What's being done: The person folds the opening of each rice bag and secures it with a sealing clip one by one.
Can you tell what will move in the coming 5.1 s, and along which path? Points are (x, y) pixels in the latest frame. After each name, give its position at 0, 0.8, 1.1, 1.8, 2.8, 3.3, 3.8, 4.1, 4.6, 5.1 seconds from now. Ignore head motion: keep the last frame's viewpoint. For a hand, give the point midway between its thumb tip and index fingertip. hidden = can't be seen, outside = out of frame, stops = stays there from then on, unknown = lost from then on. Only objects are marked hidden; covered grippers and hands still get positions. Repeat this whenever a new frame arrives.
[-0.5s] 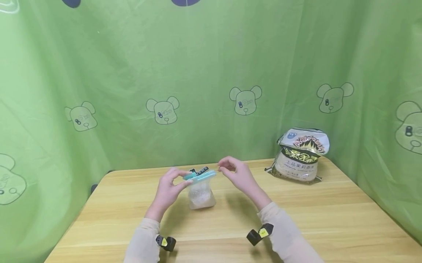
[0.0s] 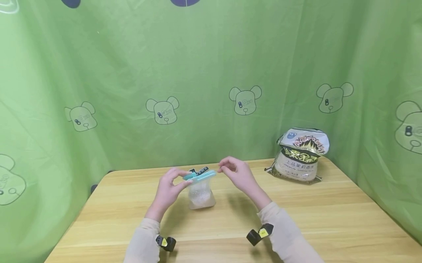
left hand: (202, 177) (202, 177) (203, 176) (203, 176) (209, 176) (208, 173) (204, 170) (201, 168) (200, 166) (212, 164)
right hand: (230, 166) (232, 165) (230, 171) (226, 177) (227, 174) (228, 174) (235, 165) (242, 160) (254, 152) (270, 147)

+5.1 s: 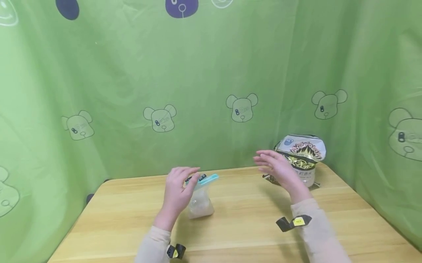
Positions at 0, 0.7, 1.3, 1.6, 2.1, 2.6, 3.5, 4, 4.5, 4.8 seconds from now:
large printed rice bag: (301, 160) (301, 160) (301, 160) (301, 160) (297, 161) (297, 161) (290, 167) (285, 171) (282, 173) (281, 174)
left hand: (210, 172) (238, 166) (267, 163) (276, 161) (278, 157) (279, 158) (276, 163) (275, 165) stops
right hand: (267, 154) (304, 152) (326, 150) (333, 152) (324, 155) (319, 157) unknown

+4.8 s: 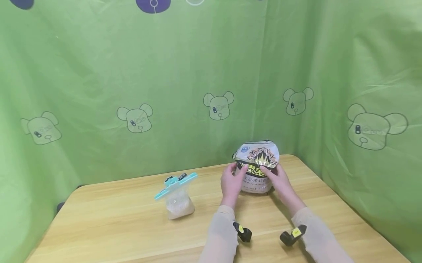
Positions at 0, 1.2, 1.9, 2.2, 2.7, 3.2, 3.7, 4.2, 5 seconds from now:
large printed rice bag: (256, 169) (248, 174) (242, 179) (239, 181) (237, 187) (237, 192) stops
left hand: (251, 163) (244, 171) (237, 176) (235, 180) (233, 186) (234, 192) (227, 188) (216, 176) (219, 163)
right hand: (275, 162) (269, 170) (267, 176) (265, 177) (264, 182) (266, 186) (271, 183) (282, 168) (263, 152)

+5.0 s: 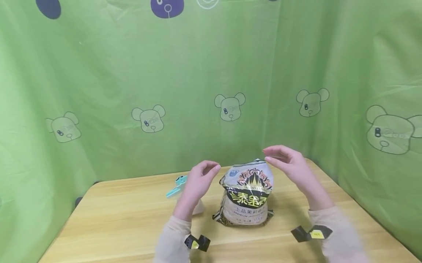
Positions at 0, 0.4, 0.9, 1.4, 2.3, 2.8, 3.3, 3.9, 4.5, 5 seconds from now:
left hand: (230, 164) (236, 162) (239, 164) (241, 166) (243, 170) stops
right hand: (274, 154) (254, 159) (249, 165) (251, 164) (257, 159) (253, 162) (255, 164) stops

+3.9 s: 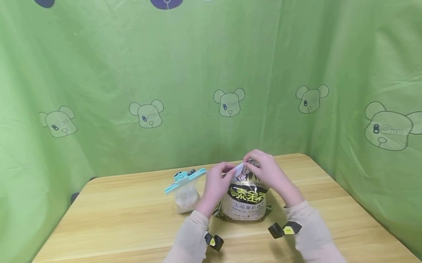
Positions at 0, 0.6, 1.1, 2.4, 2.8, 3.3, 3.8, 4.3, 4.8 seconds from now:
left hand: (246, 167) (248, 167) (245, 167) (236, 169) (236, 169) (236, 160) (221, 151) (203, 149) (184, 155)

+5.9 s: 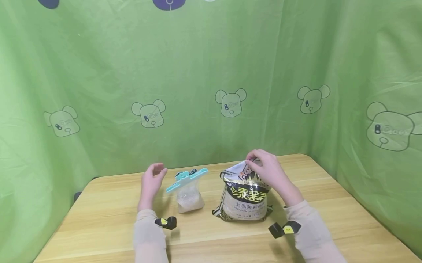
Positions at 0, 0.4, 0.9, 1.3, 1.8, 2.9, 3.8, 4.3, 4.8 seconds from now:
black and white sealing clip: (190, 172) (190, 172) (190, 172) (190, 172) (189, 172) (172, 181) stops
left hand: (176, 166) (179, 170) (186, 173) (189, 175) (191, 178) (177, 183) (178, 182) stops

